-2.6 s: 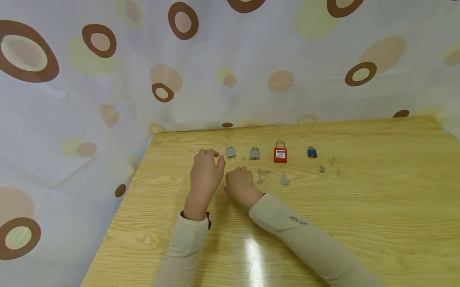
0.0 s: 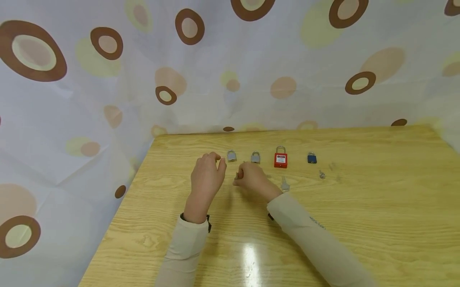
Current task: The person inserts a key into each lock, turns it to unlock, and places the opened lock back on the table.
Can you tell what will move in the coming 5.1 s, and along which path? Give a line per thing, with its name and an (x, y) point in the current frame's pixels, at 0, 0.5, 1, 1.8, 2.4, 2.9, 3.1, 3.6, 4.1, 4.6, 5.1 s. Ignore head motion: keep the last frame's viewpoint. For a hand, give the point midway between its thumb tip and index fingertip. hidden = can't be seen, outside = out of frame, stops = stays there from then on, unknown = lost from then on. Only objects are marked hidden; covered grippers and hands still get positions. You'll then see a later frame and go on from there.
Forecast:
silver keys on a ring: (236, 181) (254, 162) (258, 161) (265, 161) (267, 161) (272, 156) stops
left hand: (229, 159) (231, 161) (239, 164) (265, 169) (269, 169) (274, 164) (269, 158) (240, 145) (235, 154) (241, 157) (240, 155)
right hand: (243, 181) (259, 167) (261, 166) (271, 164) (275, 162) (275, 160) (276, 157) (277, 159) stops

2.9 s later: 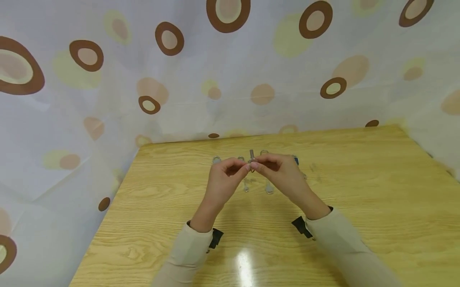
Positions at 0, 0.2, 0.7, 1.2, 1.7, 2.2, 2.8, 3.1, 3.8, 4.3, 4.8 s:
silver padlock: (216, 160) (216, 160) (216, 160) (216, 160) (216, 160) (219, 160) (222, 160) (222, 160) (222, 157) (227, 152) (233, 150)
left hand: (255, 167) (250, 162) (224, 150) (221, 160) (226, 162) (225, 161) (229, 163) (228, 161) (227, 160) (231, 152) (236, 150)

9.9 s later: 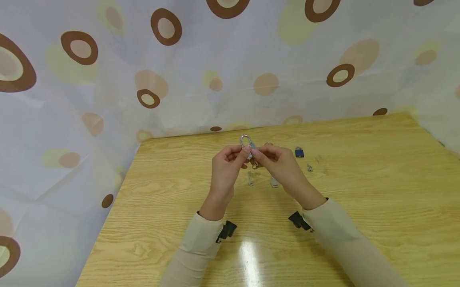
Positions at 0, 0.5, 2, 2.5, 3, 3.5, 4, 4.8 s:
silver padlock: (249, 148) (248, 154) (251, 157) (253, 157) (246, 158) (225, 168) (223, 173) (224, 174)
silver keys on a ring: (254, 163) (255, 166) (257, 169) (258, 169) (249, 171) (226, 180) (225, 183) (225, 185)
left hand: (253, 148) (246, 143) (248, 138) (243, 144) (238, 141) (227, 154) (227, 163) (228, 163)
right hand: (256, 152) (256, 156) (256, 158) (257, 158) (249, 153) (232, 167) (229, 175) (234, 169)

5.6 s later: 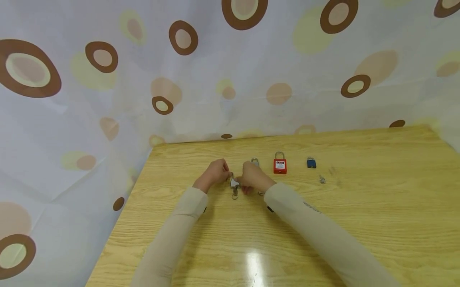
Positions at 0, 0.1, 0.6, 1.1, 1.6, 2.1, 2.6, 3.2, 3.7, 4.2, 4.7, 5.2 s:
small silver key: (261, 193) (261, 193) (261, 193) (261, 193) (261, 193) (261, 193) (260, 191) (259, 189) (265, 183) (275, 177) (287, 169) (288, 169)
left hand: (234, 171) (233, 171) (236, 163) (245, 160) (247, 162) (247, 162) (247, 163) (247, 162) (247, 163) (250, 164) (256, 163) (262, 166)
right hand: (244, 179) (245, 176) (262, 172) (270, 185) (265, 191) (264, 190) (264, 191) (263, 191) (269, 184) (277, 178) (288, 169) (289, 169)

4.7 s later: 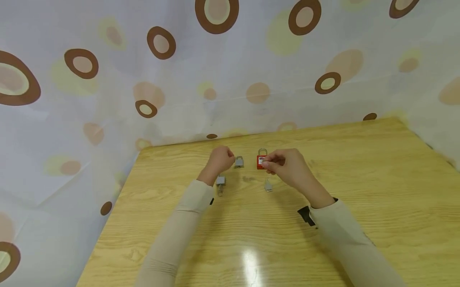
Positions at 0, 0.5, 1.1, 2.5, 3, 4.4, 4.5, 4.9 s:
gray metal padlock: (239, 162) (240, 162) (244, 160) (238, 151) (244, 149) (252, 154) stops
small silver key: (262, 162) (263, 161) (263, 161) (254, 168) (253, 164) stops
left hand: (239, 160) (246, 163) (247, 160) (244, 150) (248, 147) (256, 152) stops
right hand: (267, 163) (267, 163) (269, 163) (260, 169) (258, 167) stops

